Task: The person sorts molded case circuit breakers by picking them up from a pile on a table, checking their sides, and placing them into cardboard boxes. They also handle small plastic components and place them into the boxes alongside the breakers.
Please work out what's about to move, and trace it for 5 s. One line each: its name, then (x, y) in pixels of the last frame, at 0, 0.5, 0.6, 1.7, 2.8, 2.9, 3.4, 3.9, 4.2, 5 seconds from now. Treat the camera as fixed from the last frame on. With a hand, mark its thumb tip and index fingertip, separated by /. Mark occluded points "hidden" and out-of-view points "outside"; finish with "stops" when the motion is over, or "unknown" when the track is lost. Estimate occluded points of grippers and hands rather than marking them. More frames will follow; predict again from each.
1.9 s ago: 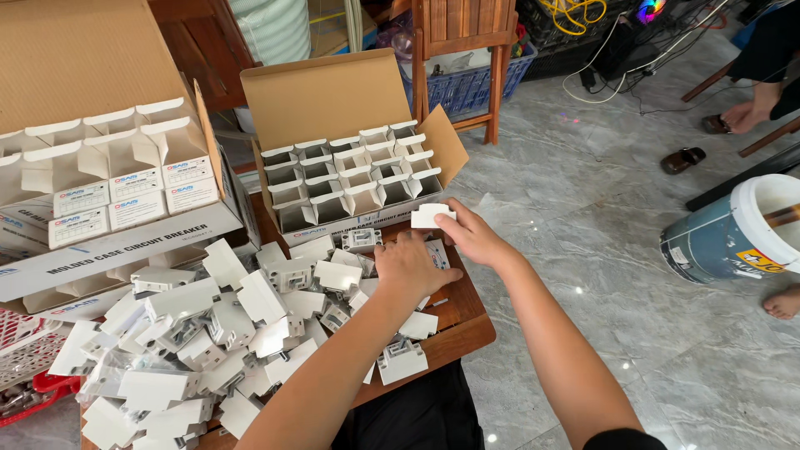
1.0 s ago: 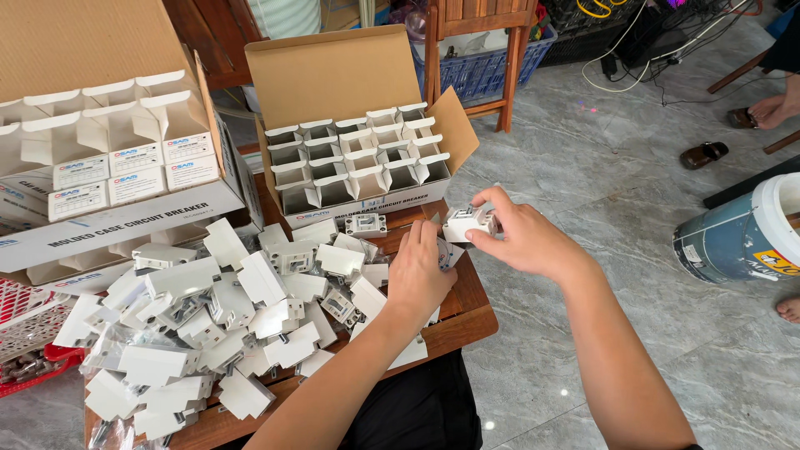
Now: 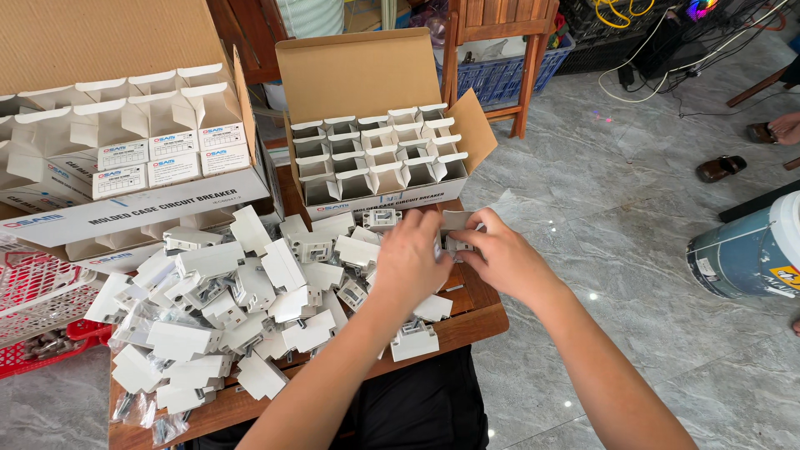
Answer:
small clear bag of screws: hidden hidden hidden (417, 274) (406, 287) (407, 289) (409, 291) (411, 294) (408, 297) (407, 311)
left hand: (444, 259)/(439, 229) (382, 245)/(378, 240) (383, 243)/(381, 240) (409, 281)/(406, 267) (406, 313)/(407, 292) (407, 323)/(406, 284) (395, 317)/(400, 288) (396, 316)/(405, 292) (393, 312)/(401, 292) (397, 322)/(401, 314)
right hand: (457, 256)/(456, 242) (468, 247)/(464, 230) (477, 246)/(476, 229) (436, 272)/(434, 258) (411, 302)/(413, 270) (409, 304)/(412, 270) (408, 302)/(419, 276) (408, 302)/(415, 281) (411, 302)/(413, 287) (410, 302)/(411, 296)

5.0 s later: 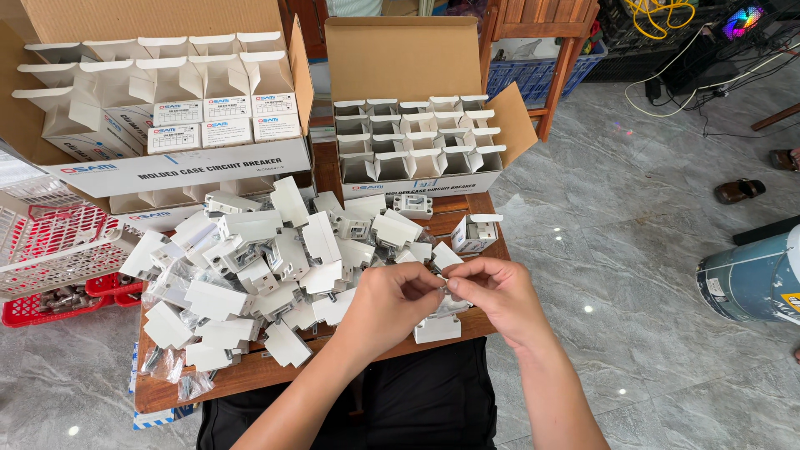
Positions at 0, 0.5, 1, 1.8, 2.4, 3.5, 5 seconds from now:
small clear bag of screws: (446, 288) (440, 280) (444, 276) (439, 281) (437, 281) (477, 229) hidden
left hand: (437, 297)/(441, 289) (431, 273)/(438, 267) (438, 282)/(440, 267) (431, 283)/(438, 270) (433, 273)/(437, 267) (464, 238)/(465, 222) (469, 239)/(462, 223)
right hand: (449, 280)/(450, 275) (439, 291)/(441, 268) (443, 283)/(442, 274) (439, 282)/(438, 270) (436, 284)/(438, 270) (495, 242)/(494, 233) (492, 227)/(493, 219)

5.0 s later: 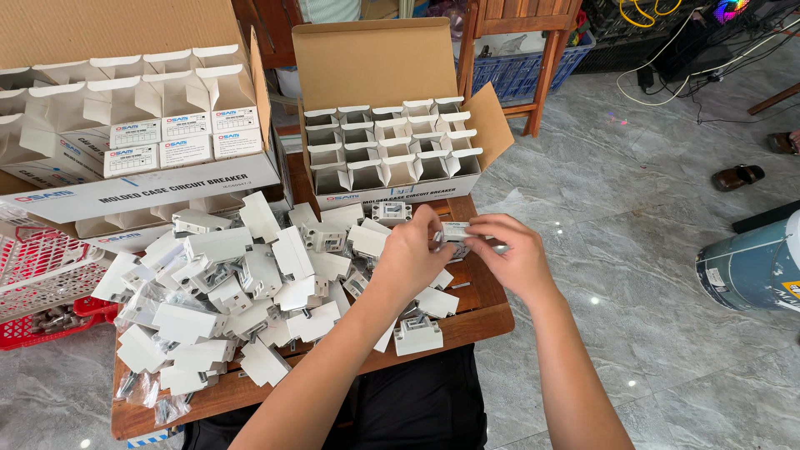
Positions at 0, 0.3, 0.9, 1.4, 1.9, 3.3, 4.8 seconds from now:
small white breaker box: (454, 238) (454, 240) (429, 219) (12, 149) outside (2, 185) (15, 186)
small white breaker box: hidden hidden hidden hidden hidden outside (441, 241)
left hand: (445, 251)/(438, 234) (437, 245)/(442, 246) (409, 239)/(412, 215) outside outside (46, 230)/(17, 203) (363, 307)/(371, 291)
right hand: (466, 238)/(467, 229) (468, 242)/(463, 238) (441, 234)/(433, 197) (18, 167)/outside outside outside (475, 245)/(487, 231)

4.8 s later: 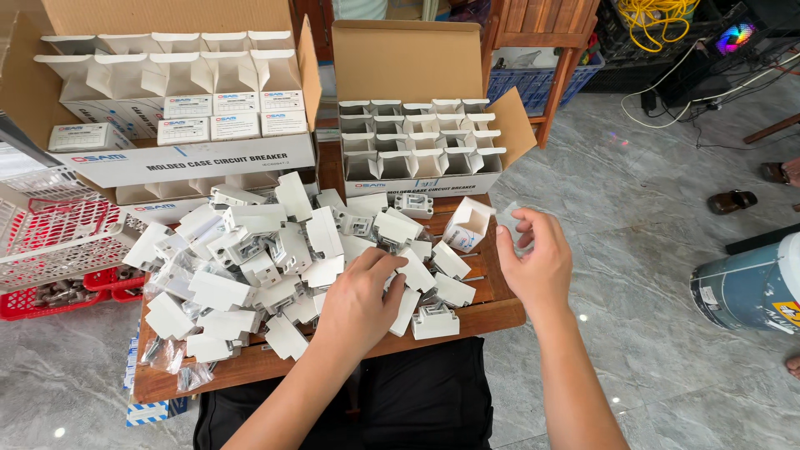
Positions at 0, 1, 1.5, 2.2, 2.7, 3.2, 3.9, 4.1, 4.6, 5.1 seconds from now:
white circuit breaker: (414, 269) (390, 266) (372, 270) (380, 270) (385, 280) (376, 265) (370, 269) (365, 265) (367, 269) (373, 266)
left hand: (397, 279)/(404, 265) (384, 274)/(378, 253) (372, 285)/(360, 244) (377, 300)/(370, 252) (366, 296)/(373, 249) (363, 275)/(359, 238) (369, 291)/(363, 243) (363, 295)/(351, 242) (374, 316)/(351, 231) (362, 291)/(357, 249)
right hand: (502, 230)/(516, 217) (394, 277)/(384, 262) (381, 300)/(379, 251) (384, 295)/(389, 245) (395, 293)/(384, 255) (394, 278)/(386, 244) (377, 280)/(369, 245) (368, 305)/(370, 242) (372, 291)/(370, 243) (373, 289)/(384, 242)

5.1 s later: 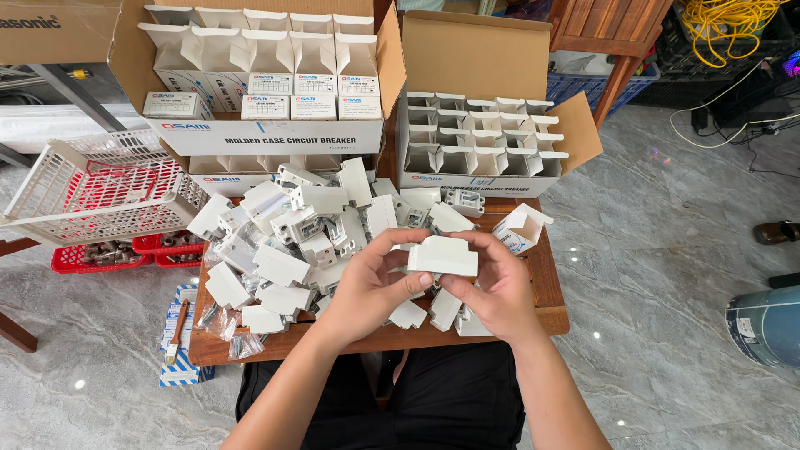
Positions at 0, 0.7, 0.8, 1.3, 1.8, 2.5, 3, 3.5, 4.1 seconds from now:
white circuit breaker: (442, 257) (435, 259) (434, 257) (439, 253) (441, 255) (420, 261) (433, 271) (440, 286) (475, 304)
left hand: (433, 281)/(428, 239) (453, 282)/(426, 236) (445, 277)/(424, 239) (414, 251)/(424, 237) (436, 266)/(427, 238) (402, 242)/(434, 228) (416, 240)/(447, 222) (421, 255)/(454, 237) (469, 270)/(489, 264)
right hand: (440, 280)/(453, 235) (436, 279)/(444, 236) (436, 274)/(447, 233) (431, 279)/(454, 233) (429, 275)/(459, 235) (434, 286)/(437, 256) (420, 298)/(431, 272) (433, 301)/(451, 256) (496, 310)/(476, 262)

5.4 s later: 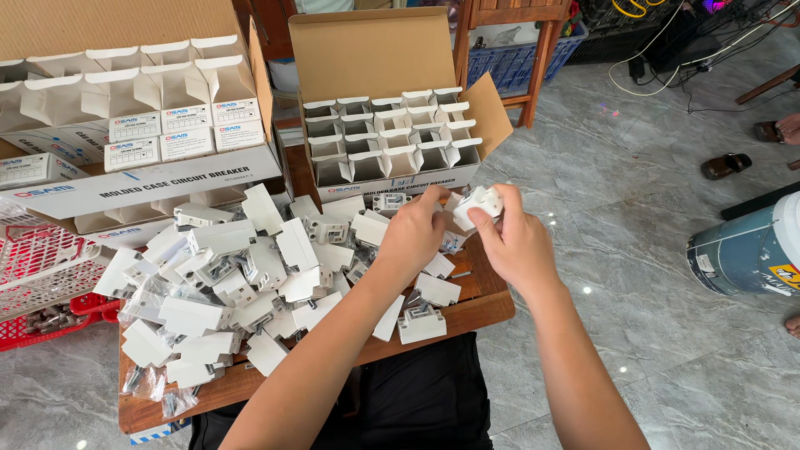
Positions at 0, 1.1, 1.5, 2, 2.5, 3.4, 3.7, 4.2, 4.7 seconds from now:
white circuit breaker: (478, 207) (459, 231) stops
small clear bag of screws: hidden hidden hidden (427, 226) (425, 257) (413, 280) (412, 288) stops
left hand: (436, 218)/(445, 199) (421, 210)/(434, 208) (396, 229)/(402, 229) (414, 227)/(420, 223) (420, 274)/(407, 266) (409, 281)/(411, 269) (409, 280)/(409, 274) (413, 285)/(412, 275) (411, 280)/(416, 268)
right hand: (472, 211)/(491, 198) (464, 242)/(465, 238) (469, 238)/(471, 230) (470, 249)/(463, 244) (435, 254)/(433, 251) (420, 277)/(418, 263) (416, 285)/(413, 260) (418, 286)/(416, 263) (425, 279)/(423, 268)

